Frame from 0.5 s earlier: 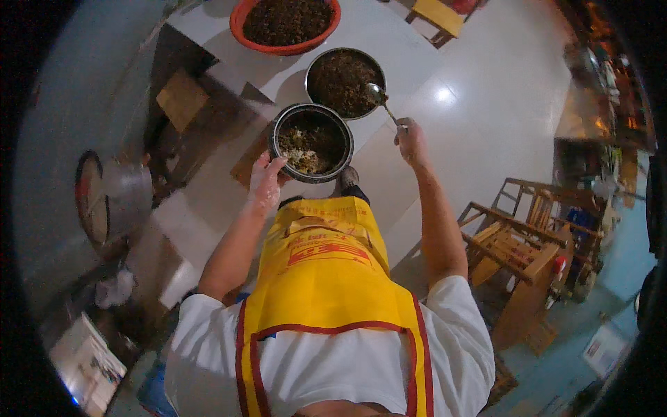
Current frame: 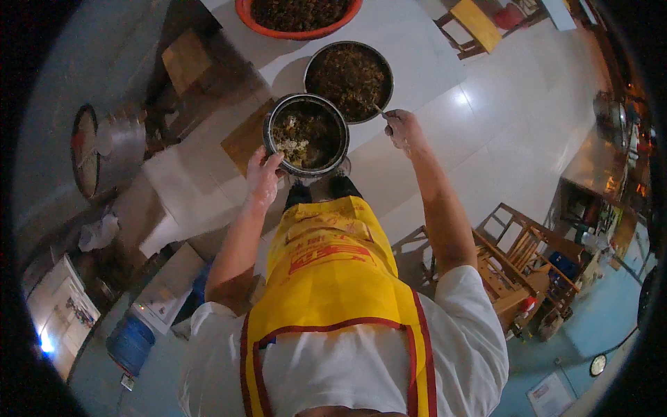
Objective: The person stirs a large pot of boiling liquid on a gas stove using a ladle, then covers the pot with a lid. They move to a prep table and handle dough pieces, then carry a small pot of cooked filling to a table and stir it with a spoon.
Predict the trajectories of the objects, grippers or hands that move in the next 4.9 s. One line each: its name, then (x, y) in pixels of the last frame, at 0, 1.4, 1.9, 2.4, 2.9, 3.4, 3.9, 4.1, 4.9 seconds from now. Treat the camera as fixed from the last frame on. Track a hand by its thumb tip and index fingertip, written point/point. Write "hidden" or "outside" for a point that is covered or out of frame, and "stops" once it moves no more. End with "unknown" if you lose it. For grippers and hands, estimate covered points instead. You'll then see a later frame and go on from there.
metal spoon: (377, 108) (366, 108) (335, 135) (385, 104) (385, 104) (372, 106) (364, 109) (363, 109) (343, 119)
right hand: (388, 119)/(384, 118) (377, 125)/(371, 120) (364, 159)/(360, 150) (399, 133)/(396, 121) (390, 123)/(390, 113) (382, 125)/(379, 119) (375, 124)/(368, 116) (376, 126)/(369, 118) (373, 146)/(362, 131)

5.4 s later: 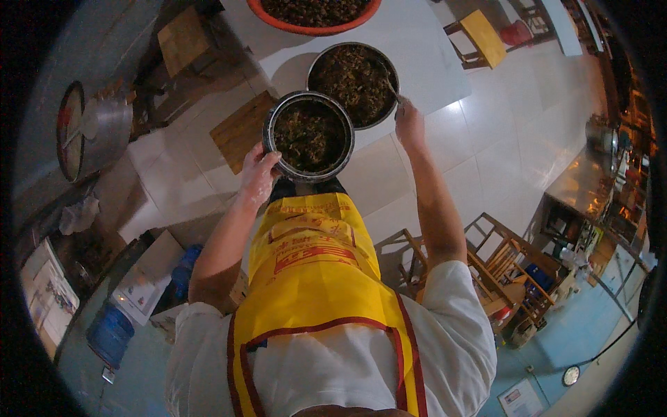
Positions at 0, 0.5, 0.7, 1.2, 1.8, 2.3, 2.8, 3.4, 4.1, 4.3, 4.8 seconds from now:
small metal pot of filling: (308, 136) (309, 137) (310, 137) (311, 134) (300, 141) (288, 145) (287, 144) (287, 137) (271, 155) (240, 166) (165, 223)
metal spoon: (390, 85) (379, 105) (377, 107) (376, 117) (374, 126) (383, 106) (380, 97) (365, 128) (270, 131) (240, 144) (141, 217)
left hand: (276, 153)/(275, 147) (277, 154)/(274, 148) (277, 152)/(275, 147) (280, 152)/(278, 147) (267, 157)/(265, 153) (255, 164)/(252, 162) (253, 164)/(248, 162) (253, 161)/(251, 157) (244, 182)/(236, 169) (212, 191)/(215, 182) (151, 241)/(154, 234)
right hand: (400, 107)/(398, 98) (391, 123)/(384, 116) (389, 122)/(383, 117) (392, 141)/(383, 133) (389, 163)/(385, 145) (395, 138)/(393, 122) (398, 119)/(391, 104) (397, 146)/(388, 136) (318, 125)/(289, 122) (283, 137)/(255, 134) (151, 206)/(145, 207)

